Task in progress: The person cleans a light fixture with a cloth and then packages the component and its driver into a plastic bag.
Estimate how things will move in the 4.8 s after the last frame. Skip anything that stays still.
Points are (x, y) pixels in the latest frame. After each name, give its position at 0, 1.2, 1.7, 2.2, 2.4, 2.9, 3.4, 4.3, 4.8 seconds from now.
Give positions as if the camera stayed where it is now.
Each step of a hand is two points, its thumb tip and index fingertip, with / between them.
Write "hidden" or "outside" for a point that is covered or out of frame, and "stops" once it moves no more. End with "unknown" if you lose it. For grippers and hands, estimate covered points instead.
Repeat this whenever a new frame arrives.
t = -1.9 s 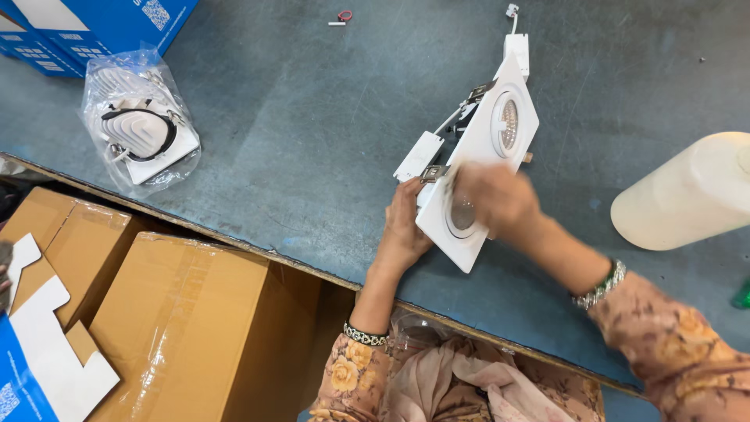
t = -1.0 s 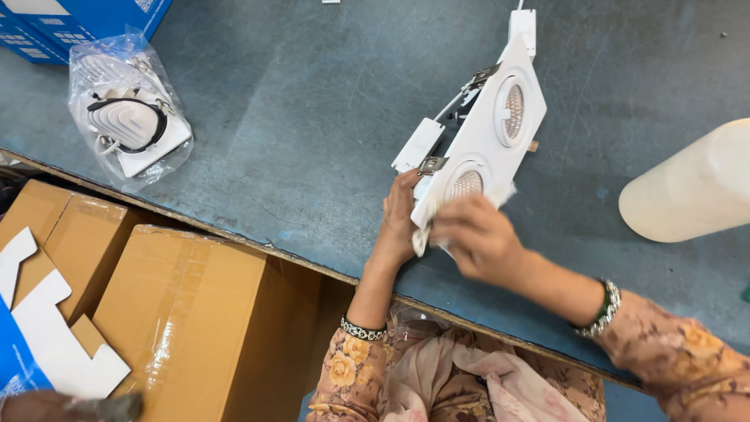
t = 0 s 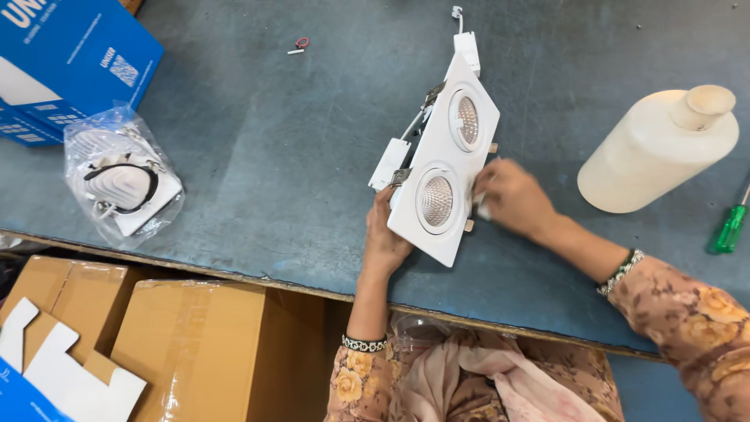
white twin-lamp light fixture with drivers: (446, 159) (447, 180) (448, 179) (449, 182) (451, 183) (452, 181) (453, 181) (451, 189) (449, 181)
off-white cleaning cloth: (479, 199) (483, 284) (440, 216) (477, 242) (484, 235) (434, 238) (441, 220) (447, 267) (489, 190)
left hand: (424, 222)/(395, 187) (422, 252)/(393, 209) (422, 249)/(394, 208) (423, 251)/(395, 208) stops
right hand: (487, 200)/(477, 193) (492, 264)/(464, 257) (460, 205)/(445, 200) (495, 231)/(472, 225) (506, 231)/(486, 217) (452, 244)/(436, 232) (458, 230)/(438, 224) (458, 265)/(448, 249) (509, 182)/(502, 158)

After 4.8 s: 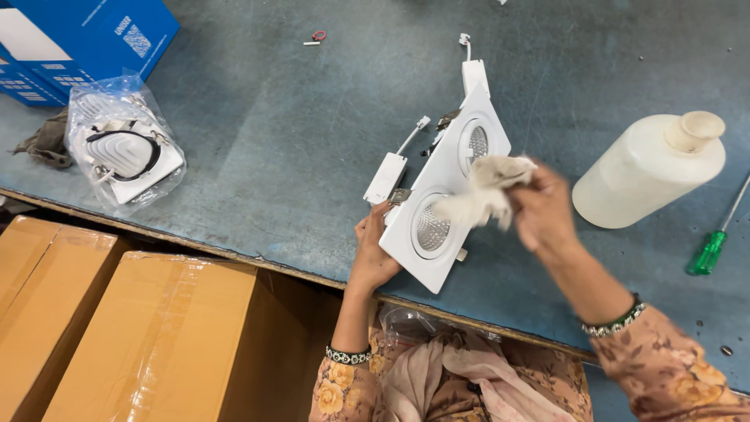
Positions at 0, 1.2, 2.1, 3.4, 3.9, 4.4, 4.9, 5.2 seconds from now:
off-white cleaning cloth: (485, 191) (479, 108) (499, 175) (467, 197) (463, 277) (472, 121) (498, 151) (499, 165)
right hand: (504, 186)/(500, 162) (488, 118)/(478, 114) (512, 184)/(494, 176) (477, 212)/(461, 202) (470, 266)/(450, 258) (487, 128)/(472, 116) (504, 158)/(497, 149) (493, 184)/(483, 173)

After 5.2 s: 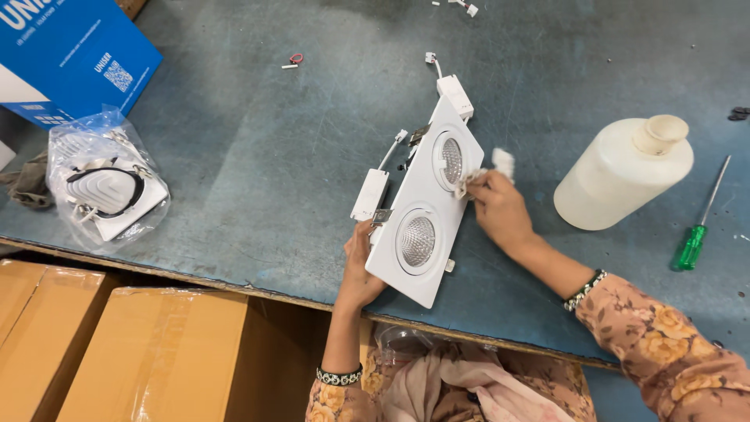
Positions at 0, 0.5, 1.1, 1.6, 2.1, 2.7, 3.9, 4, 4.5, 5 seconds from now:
off-white cleaning cloth: (480, 176) (447, 151) (451, 155) (457, 143) (474, 153) (458, 154) (476, 148) (481, 174) (456, 126) (489, 207)
right hand: (476, 196)/(465, 185) (459, 150)/(453, 140) (462, 158)/(457, 142) (471, 149)/(460, 138) (478, 160)/(465, 153) (469, 153)/(463, 146) (488, 158)/(478, 151) (494, 176)/(483, 171) (469, 138)/(459, 126) (491, 192)/(483, 190)

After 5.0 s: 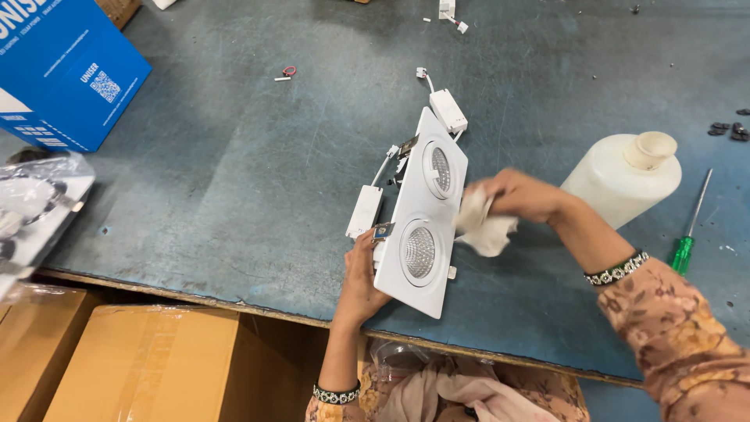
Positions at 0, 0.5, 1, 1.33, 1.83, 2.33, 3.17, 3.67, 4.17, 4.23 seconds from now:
off-white cleaning cloth: (483, 223) (452, 115) (451, 143) (456, 221) (587, 120) (645, 154) (629, 205) (622, 229) (644, 140) (633, 142)
left hand: (404, 279)/(377, 231) (406, 279)/(381, 232) (404, 277)/(380, 232) (407, 283)/(381, 234) (397, 279)/(372, 232) (399, 287)/(370, 236) (402, 267)/(384, 230) (398, 319)/(390, 303) (398, 321)/(394, 309) (398, 322)/(394, 309)
right hand: (484, 207)/(477, 206) (463, 120)/(459, 101) (455, 155)/(451, 142) (461, 221)/(455, 208) (621, 121)/(601, 93) (631, 177)/(653, 159) unknown

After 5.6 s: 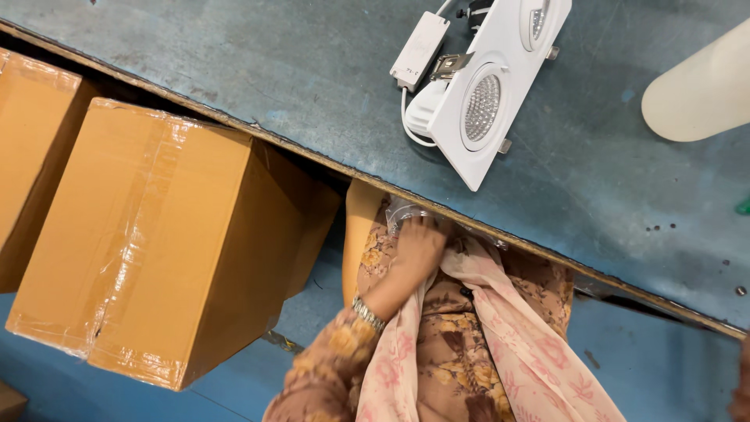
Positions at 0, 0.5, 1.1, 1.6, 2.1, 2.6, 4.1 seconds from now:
clear plastic bag: hidden hidden hidden (417, 224) (429, 234) (397, 241) (463, 196)
left hand: (434, 239)/(431, 239) (418, 193)/(408, 187) (442, 204)/(429, 185) (449, 236)/(447, 219) (424, 245)/(426, 244) (326, 201)/(329, 207) (289, 180)/(253, 148)
right hand: (683, 183)/(679, 159) (456, 209)/(454, 214) (461, 224)/(460, 224) (488, 231)/(493, 227) (476, 228)/(482, 223) (457, 257)/(448, 244) (631, 166)/(609, 199)

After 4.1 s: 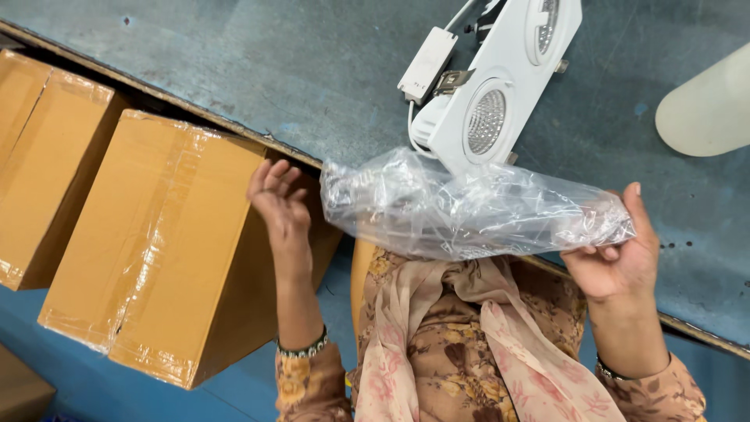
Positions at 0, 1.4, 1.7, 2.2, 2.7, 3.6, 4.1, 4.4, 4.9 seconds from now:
clear plastic bag: (469, 211) (498, 180) (492, 180) (442, 234) (469, 268) (537, 259) (474, 254) (417, 205) (396, 168)
left hand: (297, 193)/(266, 161) (326, 222)/(311, 199) (404, 284)/(409, 272) (370, 266)/(353, 266) (448, 392)/(423, 376) (475, 401)/(466, 389) (375, 248)/(373, 217) (309, 130)/(311, 117) (497, 313)/(433, 221)
right hand: (639, 186)/(616, 218) (542, 199)/(526, 196) (525, 194)/(507, 199) (554, 201)/(559, 194) (485, 195)/(474, 154) (596, 238)/(595, 109) (553, 228)/(604, 202) (574, 202)/(587, 151) (533, 188)/(533, 171)

